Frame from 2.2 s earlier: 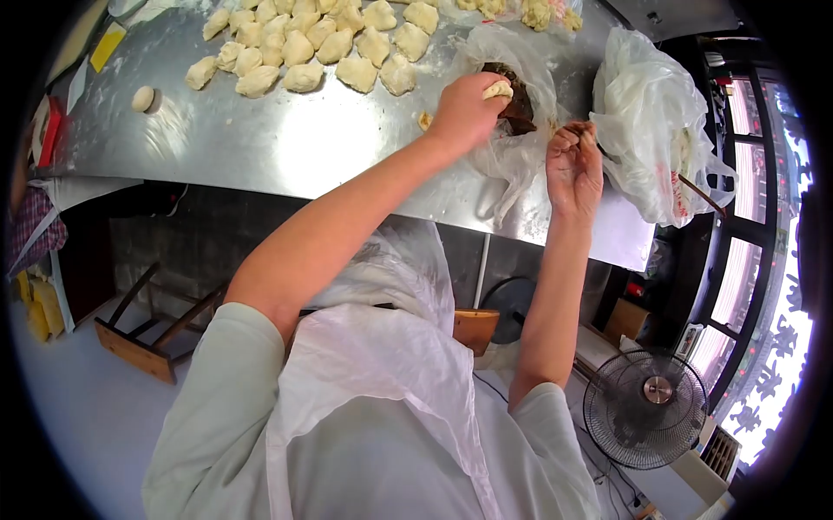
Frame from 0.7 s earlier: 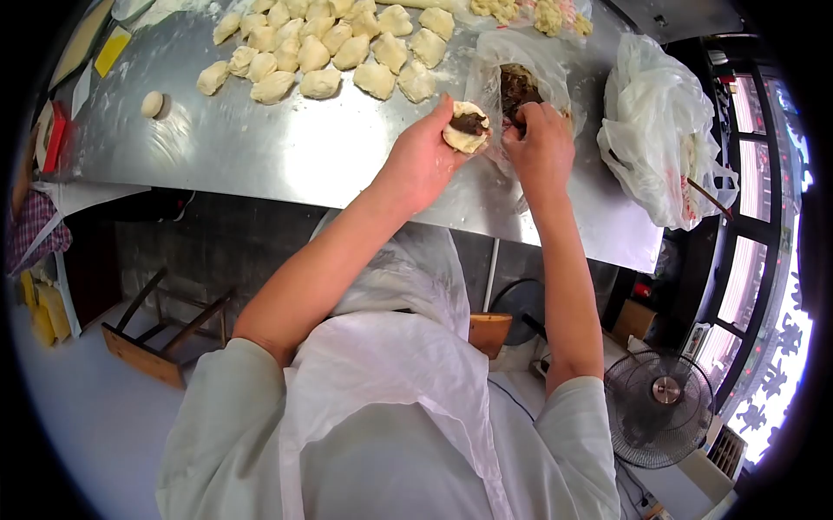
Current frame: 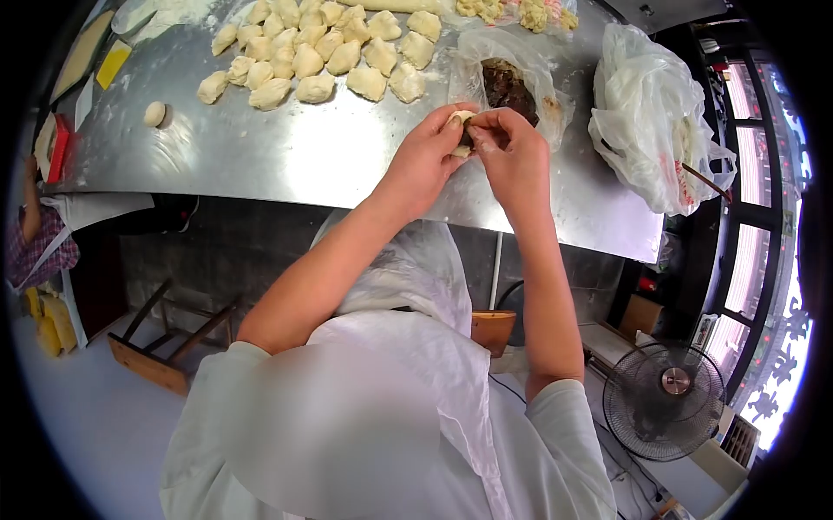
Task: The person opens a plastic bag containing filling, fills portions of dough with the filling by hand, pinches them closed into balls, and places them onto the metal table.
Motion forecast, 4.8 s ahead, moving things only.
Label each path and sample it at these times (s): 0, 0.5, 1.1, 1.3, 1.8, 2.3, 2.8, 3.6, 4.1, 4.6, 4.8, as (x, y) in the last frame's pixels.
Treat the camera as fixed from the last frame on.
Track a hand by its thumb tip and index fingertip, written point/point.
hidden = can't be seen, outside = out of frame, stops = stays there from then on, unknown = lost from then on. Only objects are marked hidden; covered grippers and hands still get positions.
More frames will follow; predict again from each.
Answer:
pale dough portion: (462, 133) (435, 142) (430, 167) (427, 177) hidden hidden hidden (371, 169) (353, 173) (332, 155) (330, 152)
left hand: (454, 117)/(474, 108) (428, 130)/(447, 121) (443, 167)/(467, 166) (403, 160)/(427, 162) (429, 163)/(447, 160) (384, 143)/(419, 142) (400, 148)/(423, 148) (344, 148)/(390, 152) (337, 151)/(378, 140) (347, 155)/(344, 130) (360, 167)/(354, 124)
right hand: (478, 132)/(481, 125) (478, 161)/(503, 114) (427, 194)/(437, 158) (420, 201)/(441, 125) (418, 200)/(428, 162) (412, 154)/(419, 125) (398, 161)/(392, 129) (373, 143)/(368, 120) (351, 149)/(349, 128) (368, 168)/(384, 109) (404, 162)/(405, 136)

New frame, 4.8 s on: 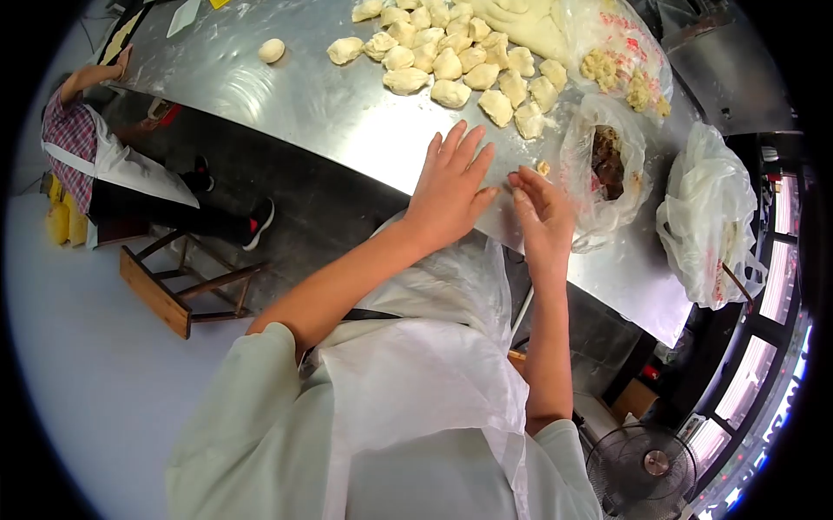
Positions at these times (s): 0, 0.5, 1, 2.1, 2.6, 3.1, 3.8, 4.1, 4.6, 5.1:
pale dough portion: (463, 159) (458, 151) (271, 69) stops
pale dough portion: (345, 51) (345, 51) (345, 51) (523, 192) (546, 211) (546, 211) (539, 181) (596, 151) (591, 142) (590, 138)
left hand: (477, 182)/(488, 142) (466, 169)/(455, 125) (288, 72)/(265, 64) (523, 205)/(522, 181) (496, 204)/(504, 189) (498, 200)/(505, 188) (559, 170)/(565, 171) (611, 146)/(613, 142) (600, 144)/(598, 134) (598, 148)/(601, 140)
right hand: (520, 192)/(525, 170) (507, 177)/(513, 156) (384, 87)/(383, 54) (525, 212)/(537, 171) (565, 177)/(572, 173) (556, 193)/(564, 189) (604, 184)/(620, 164) (598, 183)/(610, 165) (592, 177)/(602, 167) (603, 189)/(615, 171)

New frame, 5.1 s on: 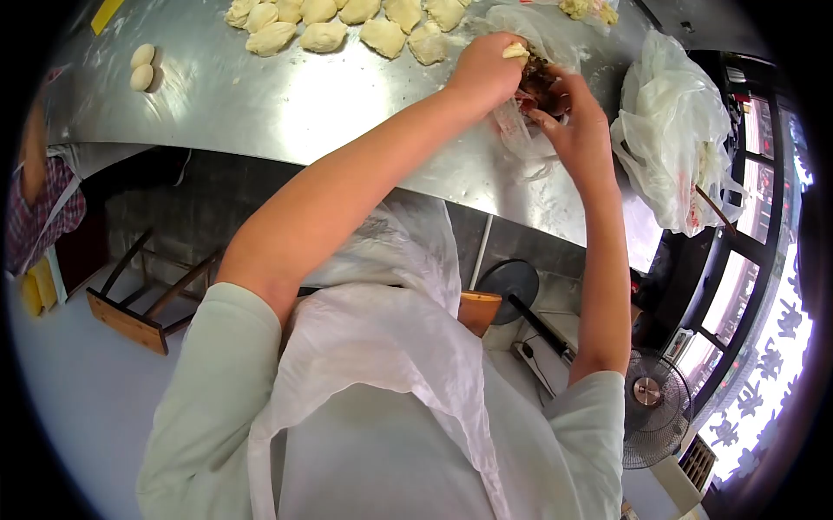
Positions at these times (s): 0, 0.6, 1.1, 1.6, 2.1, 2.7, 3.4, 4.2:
pale dough portion: (515, 52) (541, 94) (526, 81) (494, 112) (440, 111) (426, 117) (429, 108) (408, 114)
left hand: (521, 61)/(526, 51) (536, 99)/(547, 77) (540, 92)/(542, 75) (498, 90)/(524, 97) (446, 108)/(462, 93) (400, 95)/(440, 92) (412, 112)/(436, 99) (407, 114)/(419, 103)
right hand: (534, 109)/(547, 86) (541, 114)/(550, 102) (597, 123)/(607, 101) (510, 138)/(527, 117) (486, 136)/(486, 110) (448, 136)/(447, 125) (423, 129)/(431, 97) (474, 134)/(506, 92)

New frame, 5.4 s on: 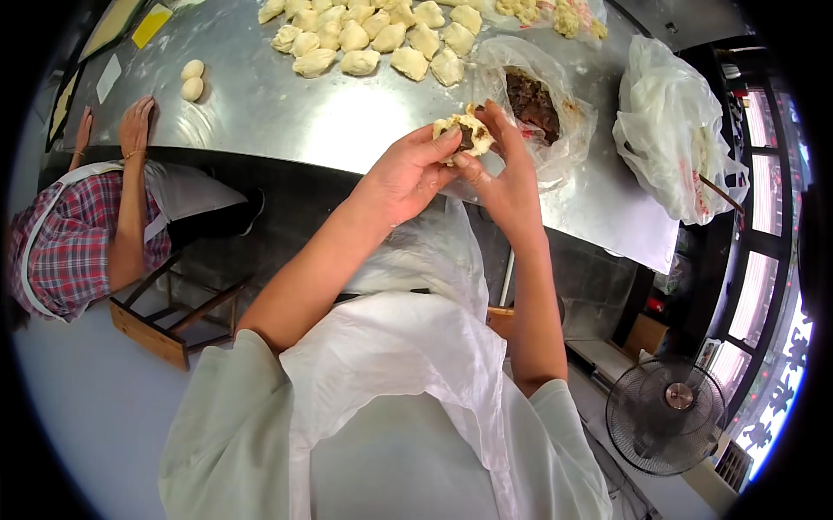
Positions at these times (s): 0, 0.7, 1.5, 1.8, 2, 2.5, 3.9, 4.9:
pale dough portion: (462, 136) (461, 138) (452, 140) (453, 142) (447, 143) (446, 132) (455, 129) (438, 151)
left hand: (449, 132)/(464, 128) (465, 149)/(471, 125) (439, 131)/(458, 123) (449, 133)/(465, 124) (442, 134)/(458, 124) (439, 125)/(454, 115) (448, 122)/(464, 114) (432, 133)/(452, 140)
right hand: (464, 151)/(496, 103) (491, 139)/(505, 111) (505, 119)/(507, 109) (480, 127)/(499, 108) (478, 137)/(492, 108) (472, 147)/(485, 120) (531, 127)/(546, 101) (433, 166)/(473, 94)

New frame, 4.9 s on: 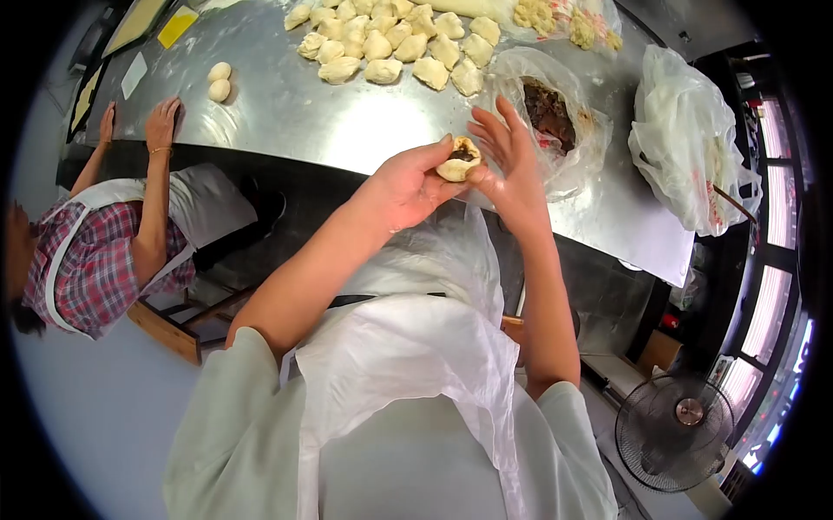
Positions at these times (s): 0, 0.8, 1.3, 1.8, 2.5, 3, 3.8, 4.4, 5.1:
pale dough portion: (457, 159) (452, 170) (466, 164) (450, 153) (442, 139) (442, 150) (463, 166) (422, 170) (363, 154)
left hand: (451, 141)/(471, 148) (445, 152)/(466, 159) (456, 149)/(474, 165) (439, 127)/(470, 134) (414, 124)/(453, 138) (416, 129)/(452, 143) (441, 134)/(483, 155) (416, 132)/(444, 151) (351, 130)/(380, 121)
right hand: (452, 173)/(491, 104) (430, 190)/(470, 109) (442, 174)/(447, 135) (452, 127)/(452, 101) (439, 134)/(452, 85) (455, 122)/(442, 100) (458, 136)/(436, 133) (427, 153)/(437, 142) (465, 105)/(464, 92)

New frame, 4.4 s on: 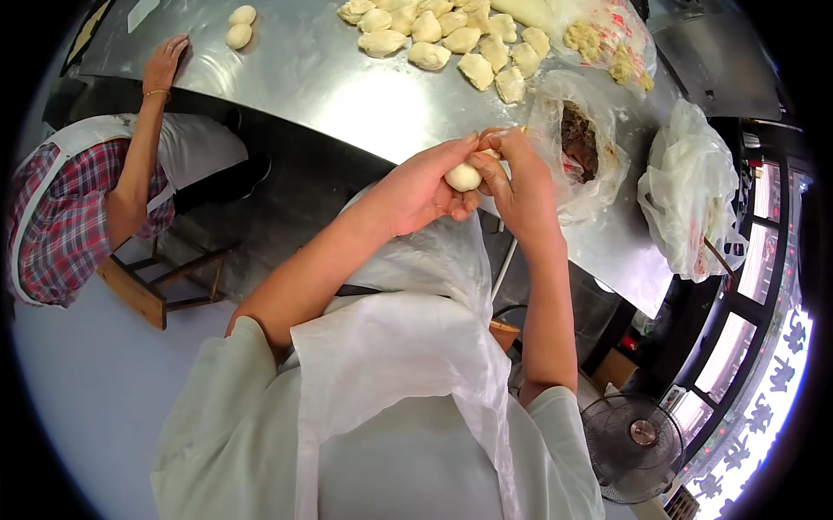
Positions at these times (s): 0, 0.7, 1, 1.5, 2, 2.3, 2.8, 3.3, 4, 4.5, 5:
pale dough portion: (465, 174) (401, 142) (403, 129) (408, 107) (277, 65) (199, 63) (214, 50) stops
pale dough portion: (429, 56) (429, 56) (429, 56) (429, 56) (429, 56) (429, 56) (423, 66) (435, 140) (485, 166) (480, 168) (470, 178)
left hand: (468, 134)/(492, 161) (394, 113)/(425, 110) (449, 130)/(450, 97) (414, 129)/(397, 74) (296, 74)/(270, 54) (215, 63)/(193, 52) (240, 105)/(234, 84) (435, 127)/(440, 114) (419, 153)/(426, 136) (413, 149)/(423, 138) (459, 148)/(483, 154)
right hand: (474, 159)/(485, 149) (511, 115)/(512, 102) (513, 107)/(514, 105) (463, 130)/(479, 99) (469, 115)/(462, 85) (466, 129)/(460, 99) (423, 79)/(428, 56) (447, 154)/(462, 122) (487, 142)/(510, 111) (470, 155)/(501, 124) (457, 178)/(470, 159)

